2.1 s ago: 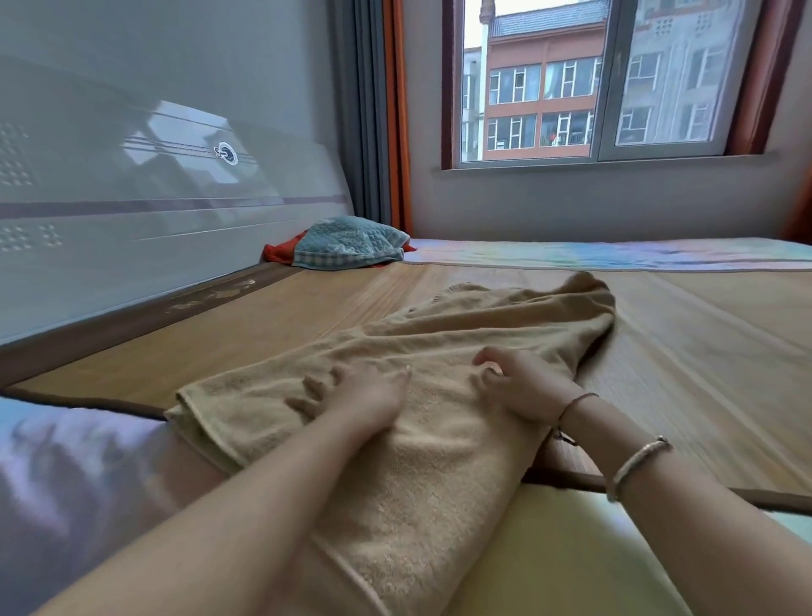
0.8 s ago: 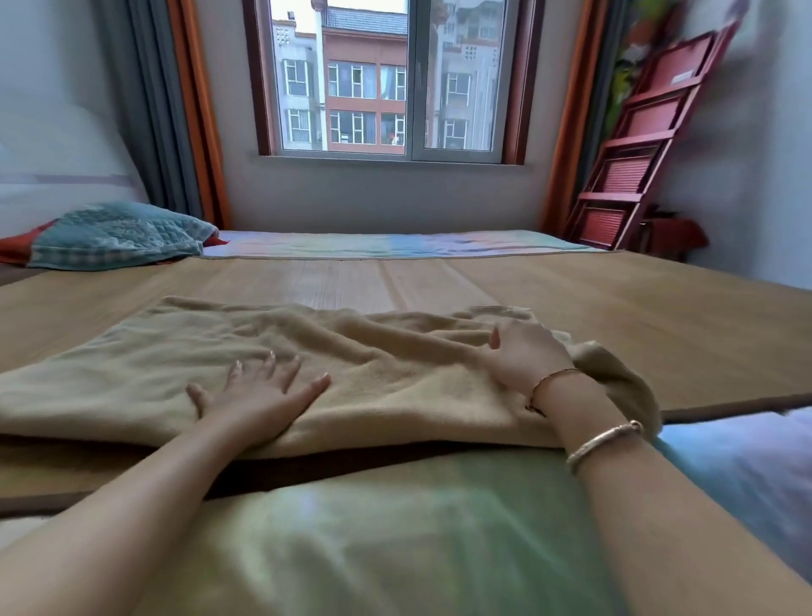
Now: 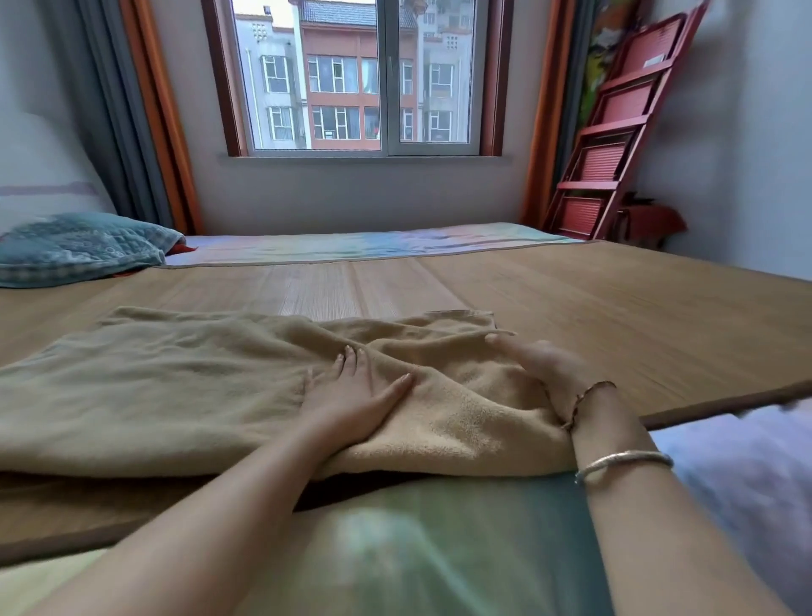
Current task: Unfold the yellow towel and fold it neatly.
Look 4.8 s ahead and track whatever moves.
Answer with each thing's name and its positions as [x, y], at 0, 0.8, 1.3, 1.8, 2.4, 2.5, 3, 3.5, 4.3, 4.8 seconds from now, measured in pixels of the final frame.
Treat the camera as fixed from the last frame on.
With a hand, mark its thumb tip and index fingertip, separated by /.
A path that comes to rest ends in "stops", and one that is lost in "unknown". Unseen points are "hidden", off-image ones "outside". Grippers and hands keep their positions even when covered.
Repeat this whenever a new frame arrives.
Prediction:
yellow towel: [266, 381] [273, 384] [273, 366] [284, 367] [273, 369] [271, 372] [262, 390] [272, 391] [196, 457] [270, 382]
left hand: [409, 374]/[361, 347] [399, 371]/[354, 341] [362, 322]/[333, 310] [372, 348]/[344, 332] [388, 369]/[359, 353] [385, 372]/[354, 357] [207, 473]/[207, 407] [87, 454]/[141, 445] outside [124, 339]/[138, 344]
right hand: [482, 341]/[491, 363] [518, 292]/[506, 308] [490, 262]/[480, 263] [485, 316]/[479, 307] [517, 379]/[517, 394] [535, 390]/[546, 394] [330, 479]/[325, 425] [349, 458]/[326, 424] [380, 399]/[374, 403] [374, 316]/[377, 317]

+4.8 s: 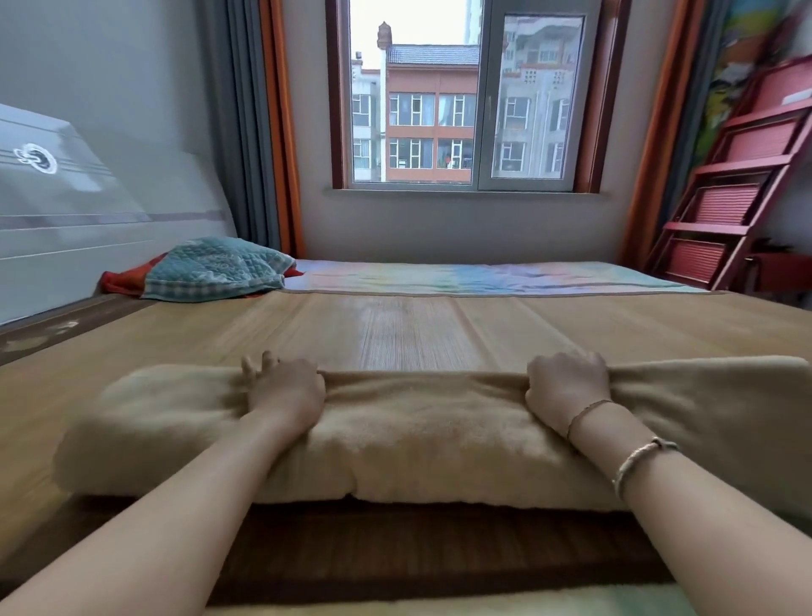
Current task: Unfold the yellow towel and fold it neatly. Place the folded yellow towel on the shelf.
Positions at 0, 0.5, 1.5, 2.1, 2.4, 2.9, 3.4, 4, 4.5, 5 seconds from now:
yellow towel: [429, 432] [425, 448] [415, 451] [420, 460] [437, 463] [544, 394] [356, 443] [362, 461] stops
left hand: [303, 375]/[306, 377] [330, 385]/[333, 372] [543, 437]/[506, 407] [637, 461]/[617, 408] [717, 472]/[687, 370] [533, 268]/[518, 266] [305, 387]/[282, 386] [296, 390]/[248, 362] [289, 373]/[248, 384] [265, 383]/[199, 388]
right hand: [540, 377]/[536, 376] [533, 396]/[538, 378] [753, 454]/[788, 481] [765, 421]/[764, 436] outside/[790, 385] [585, 387]/[604, 334] [434, 467]/[394, 400] [467, 490]/[404, 428] [461, 496]/[398, 434] [433, 431]/[461, 398]

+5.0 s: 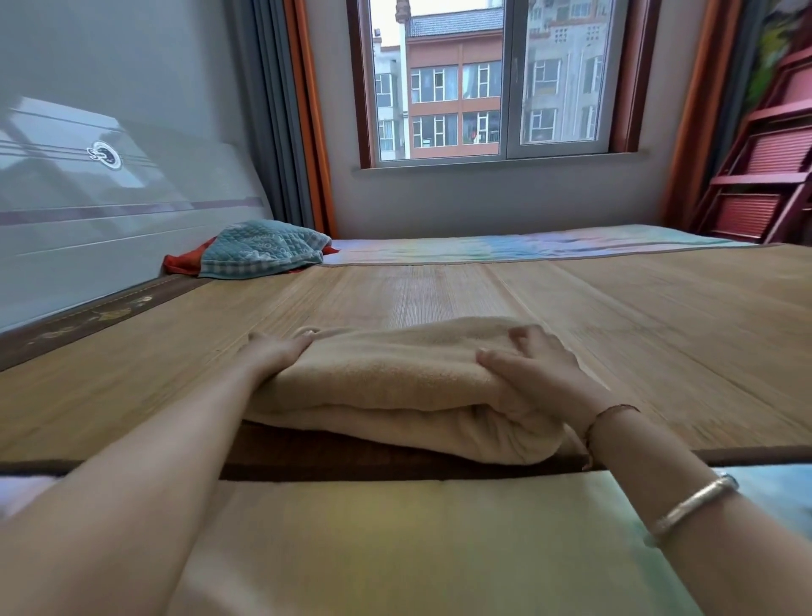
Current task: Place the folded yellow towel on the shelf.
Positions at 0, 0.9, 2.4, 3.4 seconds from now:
yellow towel: [409, 387] outside hidden hidden
right hand: [472, 348]/[496, 327] outside unknown

